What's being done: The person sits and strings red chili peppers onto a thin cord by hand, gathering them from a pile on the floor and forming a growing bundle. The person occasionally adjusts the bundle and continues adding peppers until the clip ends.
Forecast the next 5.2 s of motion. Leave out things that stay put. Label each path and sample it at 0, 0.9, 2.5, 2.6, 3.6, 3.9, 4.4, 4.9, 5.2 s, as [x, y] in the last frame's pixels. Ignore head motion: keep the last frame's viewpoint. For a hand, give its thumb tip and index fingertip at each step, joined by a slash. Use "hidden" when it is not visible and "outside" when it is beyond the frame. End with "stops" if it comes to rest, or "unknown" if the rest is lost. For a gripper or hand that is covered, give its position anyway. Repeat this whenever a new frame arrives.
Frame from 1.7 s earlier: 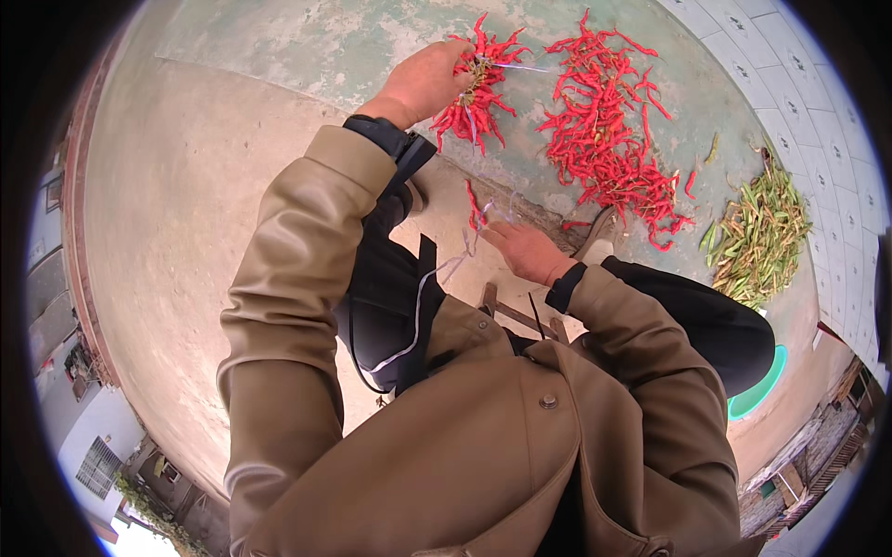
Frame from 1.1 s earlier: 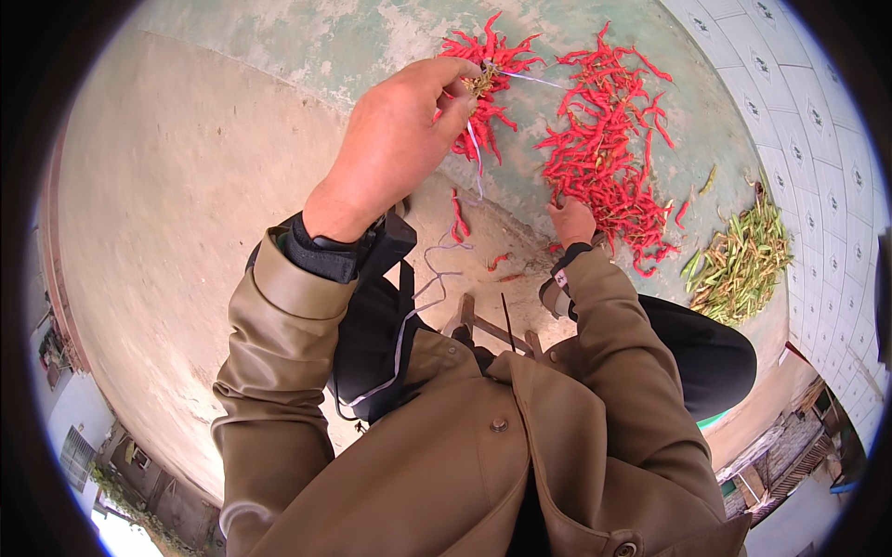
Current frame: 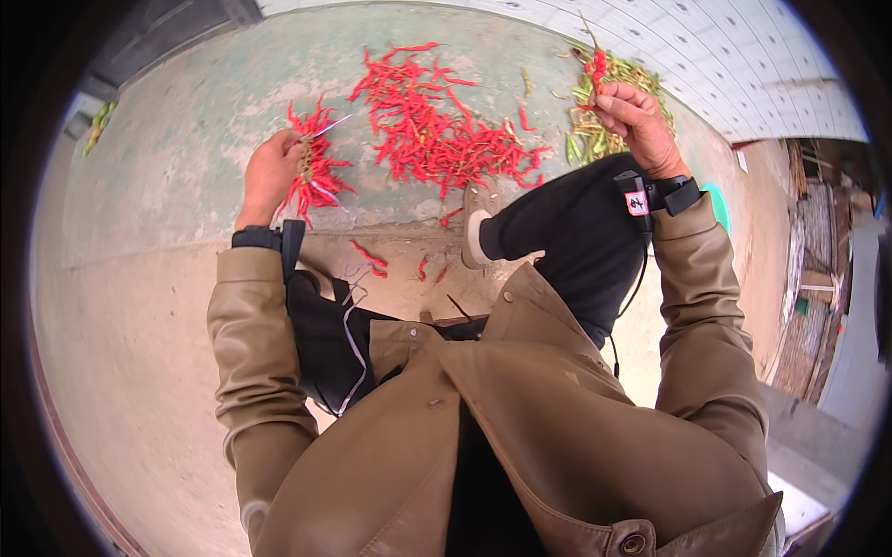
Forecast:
small bunch of red chili peppers: hidden hidden hidden hidden [517, 195] [468, 184] [476, 189] [480, 192] [475, 179]
single red chili pepper: [596, 72] [597, 325] hidden hidden hidden hidden hidden hidden hidden
left hand: [298, 145]/[297, 138] [326, 194]/[324, 187] [431, 205]/[426, 206] [433, 203]/[428, 205] [463, 188]/[461, 186] [467, 168]/[468, 166] [469, 173]/[472, 174] [478, 178]/[481, 181] [432, 162]/[432, 154]
right hand: [605, 101]/[594, 102] [618, 274]/[615, 279] [516, 110]/[523, 116] [514, 112]/[521, 118] [519, 178]/[523, 182] [467, 167]/[474, 169] [478, 170]/[469, 170] [485, 170]/[480, 170] [489, 168]/[488, 171]

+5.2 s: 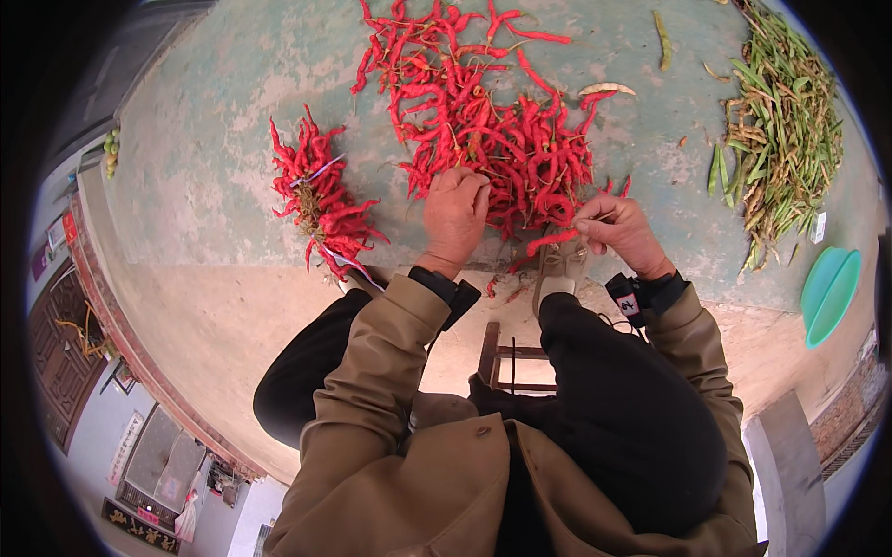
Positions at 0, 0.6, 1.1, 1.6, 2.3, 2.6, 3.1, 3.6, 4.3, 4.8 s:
small bunch of red chili peppers: [552, 242] [543, 239] [555, 254] [569, 259] [570, 265] [579, 251] [577, 250] [558, 225] [582, 232] [579, 235]
left hand: [491, 192]/[491, 179] [513, 203]/[513, 191] [542, 245]/[544, 236] [557, 201]/[559, 190] [563, 270]/[569, 256] [509, 226]/[498, 222] [531, 223]/[517, 227] [557, 265]/[553, 261] [524, 215]/[524, 194] [524, 211]/[522, 198]
right hand: [578, 226]/[577, 226] [571, 236]/[573, 234] [571, 249]/[571, 249] [592, 253]/[597, 253] [582, 257]/[579, 254] [607, 248]/[607, 248] [604, 246]/[605, 246] [570, 258]/[558, 249] [607, 253]/[604, 245] [603, 252]/[602, 245]

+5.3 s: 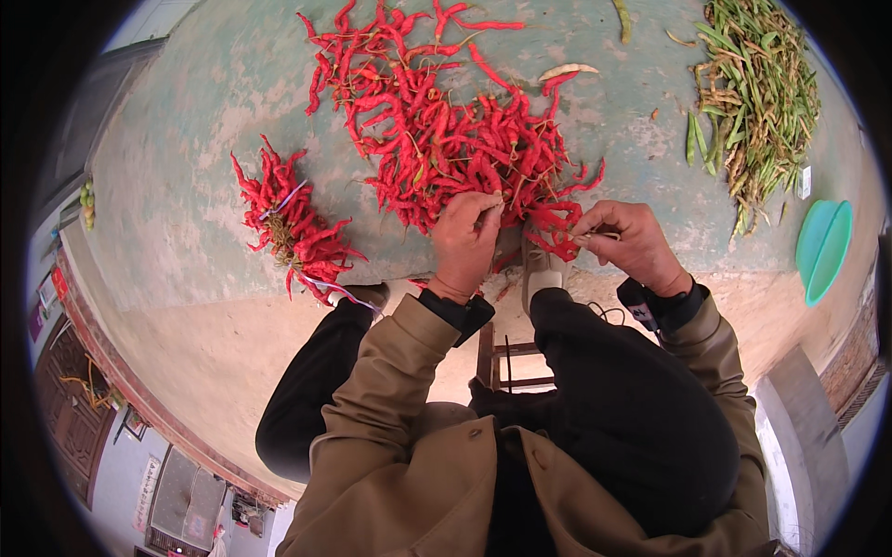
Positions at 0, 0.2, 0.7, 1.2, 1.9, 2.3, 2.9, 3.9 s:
small bunch of red chili peppers: [556, 230] [559, 241] [555, 249] [557, 257] [588, 221] [574, 230] [561, 223] [636, 188]
left hand: [506, 212]/[504, 204] [545, 247]/[546, 240] [569, 255]/[570, 242] [504, 191]/[503, 174] [505, 207]/[497, 185] [534, 240]/[541, 200] [555, 258]/[566, 231] [551, 194]/[563, 175]
right hand: [581, 239]/[579, 234] [574, 247]/[572, 240] [567, 251]/[562, 245] [585, 266]/[585, 259] [613, 230]/[616, 221] [589, 232]/[591, 224] [574, 239]/[579, 233] [669, 204]/[674, 201]

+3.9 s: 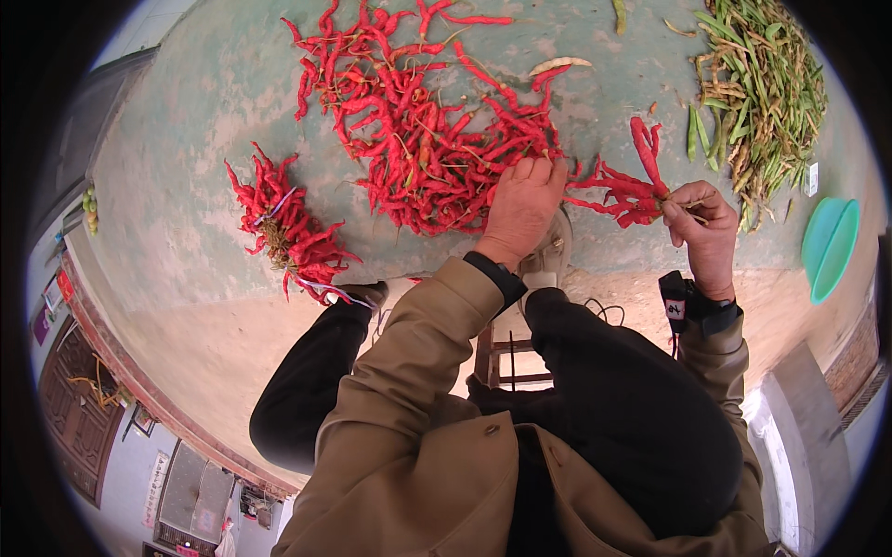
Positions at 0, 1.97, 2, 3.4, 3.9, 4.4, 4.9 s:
small bunch of red chili peppers: [630, 188] [581, 207] [580, 206] [577, 192] [608, 191] [607, 192] [579, 206]
left hand: [544, 193]/[556, 173] [574, 248]/[587, 229] [574, 250]/[587, 232] [560, 241]/[556, 237] [499, 200]/[498, 188] [517, 186]/[507, 162] [544, 215]/[552, 182]
right hand: [665, 204]/[671, 201] [595, 229]/[599, 220] [595, 229]/[599, 220] [575, 240]/[568, 223] [623, 209]/[623, 195] [637, 210]/[637, 200] [598, 212]/[600, 201]

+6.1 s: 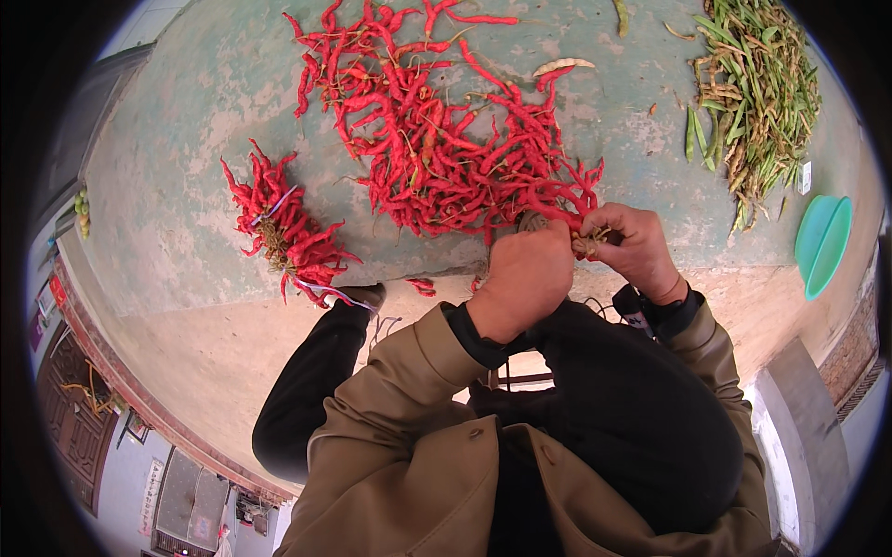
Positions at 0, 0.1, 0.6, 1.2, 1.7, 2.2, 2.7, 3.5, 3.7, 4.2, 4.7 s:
small bunch of red chili peppers: [574, 209] [573, 209] [612, 180] [605, 186] [597, 186] [565, 210] [564, 212] [560, 225] [566, 231] [571, 230] [577, 205]
left hand: [561, 252]/[555, 245] [561, 257]/[556, 250] [501, 226]/[488, 212] [495, 205]/[484, 191] [424, 166]/[433, 163] [539, 187]/[555, 195] [551, 196]/[559, 201] [535, 213]/[546, 182] [561, 234]/[572, 184] [561, 242]/[565, 178] [476, 189]/[476, 172]
right hand: [583, 244]/[581, 232] [579, 245]/[578, 233] [643, 198]/[645, 187] [633, 202]/[635, 192] [629, 202]/[631, 192] [571, 220]/[574, 208] [572, 221]/[574, 208] [584, 231]/[584, 222] [578, 226]/[576, 219] [572, 235]/[571, 225] [600, 213]/[603, 203]

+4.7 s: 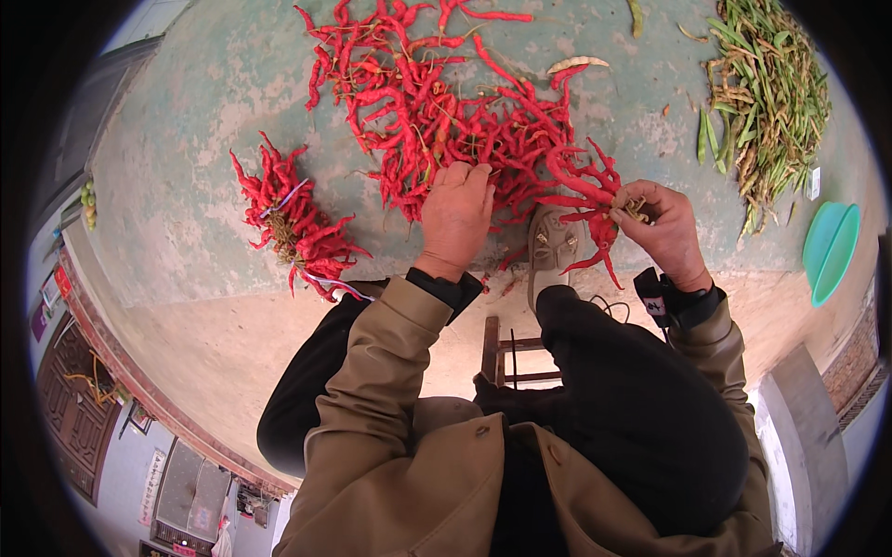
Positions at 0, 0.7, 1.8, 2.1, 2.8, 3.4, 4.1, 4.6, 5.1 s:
small bunch of red chili peppers: [590, 205] [591, 204] hidden outside [414, 417] [391, 367] [325, 315] [352, 265] [357, 275]
thin pale purple cord: [341, 284] [341, 284] [341, 284] [341, 284] [341, 284] [341, 284] [370, 241] [348, 320] [350, 281]
left hand: [488, 186]/[488, 169] [488, 237]/[500, 216] [379, 429]/[372, 433] [403, 486]/[399, 494] [383, 429]/[375, 420] [352, 370]/[348, 347] [391, 254]/[387, 244] [352, 330]/[366, 325] [324, 262]/[337, 257]

